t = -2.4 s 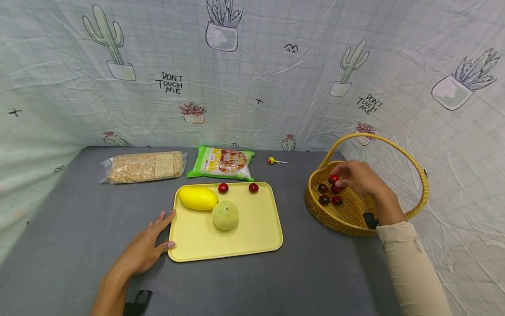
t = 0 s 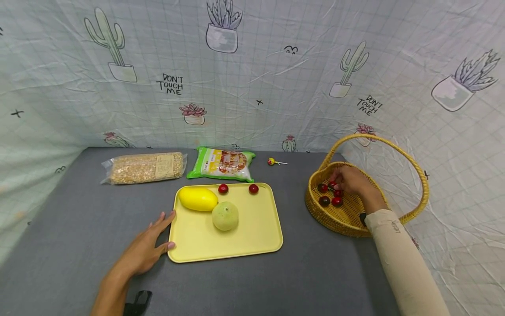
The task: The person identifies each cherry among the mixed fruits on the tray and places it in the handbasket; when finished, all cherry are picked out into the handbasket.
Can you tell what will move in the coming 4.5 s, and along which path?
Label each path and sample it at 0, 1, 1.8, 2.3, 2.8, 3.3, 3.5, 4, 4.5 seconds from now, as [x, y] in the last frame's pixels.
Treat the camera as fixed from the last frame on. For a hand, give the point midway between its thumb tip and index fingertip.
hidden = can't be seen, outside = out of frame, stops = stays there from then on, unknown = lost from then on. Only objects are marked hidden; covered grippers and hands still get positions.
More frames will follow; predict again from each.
right hand: [332, 185] [329, 180] [303, 185] [284, 188] [272, 193] [263, 195] [260, 196] [254, 193] [251, 192]

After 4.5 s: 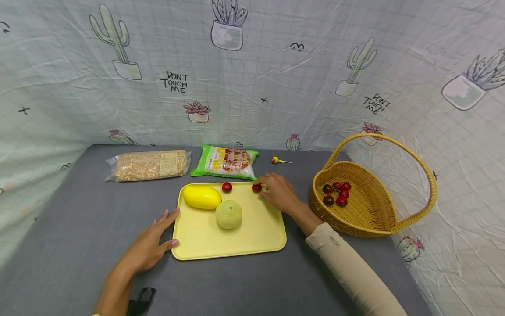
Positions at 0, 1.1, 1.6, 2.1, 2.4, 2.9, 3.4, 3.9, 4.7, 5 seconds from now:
red cherry: [256, 188] [261, 197] [267, 197] [279, 195] [286, 193] [301, 189] [316, 183] [327, 186] [334, 186] [336, 189]
right hand: [254, 191] [258, 199] [265, 199] [276, 198] [283, 196] [299, 191] [315, 185] [326, 187] [334, 187] [335, 190]

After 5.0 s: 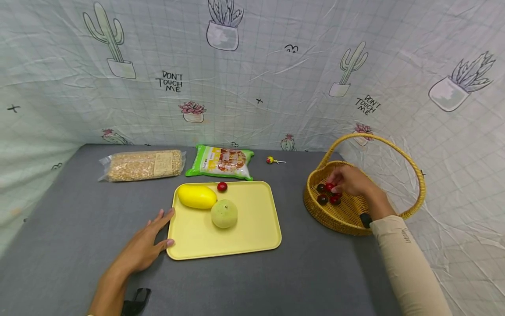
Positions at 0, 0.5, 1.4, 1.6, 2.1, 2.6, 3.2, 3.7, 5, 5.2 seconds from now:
right hand: [328, 188] [328, 192] [329, 190] [328, 185] [318, 181] [299, 183] [274, 188] [257, 189] [231, 188] [228, 187]

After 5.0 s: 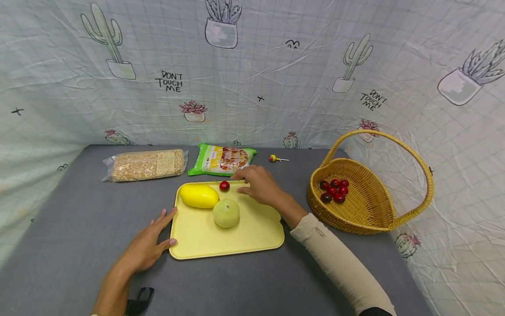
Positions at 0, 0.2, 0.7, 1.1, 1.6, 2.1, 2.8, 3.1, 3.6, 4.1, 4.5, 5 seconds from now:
red cherry: [224, 186] [224, 186] [224, 186] [224, 186] [224, 186] [225, 184] [230, 183] [236, 184] [245, 187] [255, 188] [267, 187] [285, 185]
right hand: [233, 187] [230, 187] [226, 187] [223, 187] [221, 188] [222, 188] [228, 187] [234, 187] [243, 190] [253, 191] [264, 190] [283, 189]

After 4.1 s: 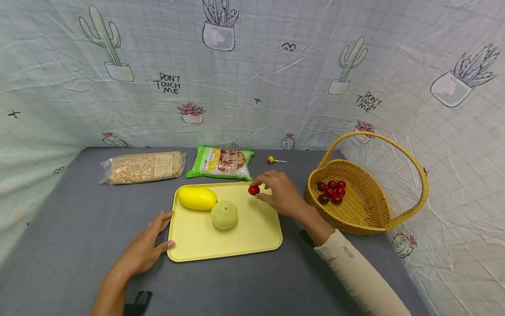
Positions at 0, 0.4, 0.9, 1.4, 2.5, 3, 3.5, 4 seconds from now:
red cherry: [253, 190] [265, 188] [283, 186] [300, 187] [334, 175] [345, 175] [353, 180] hidden
right hand: [251, 192] [262, 191] [280, 190] [299, 190] [333, 175] [345, 175] [353, 179] unknown

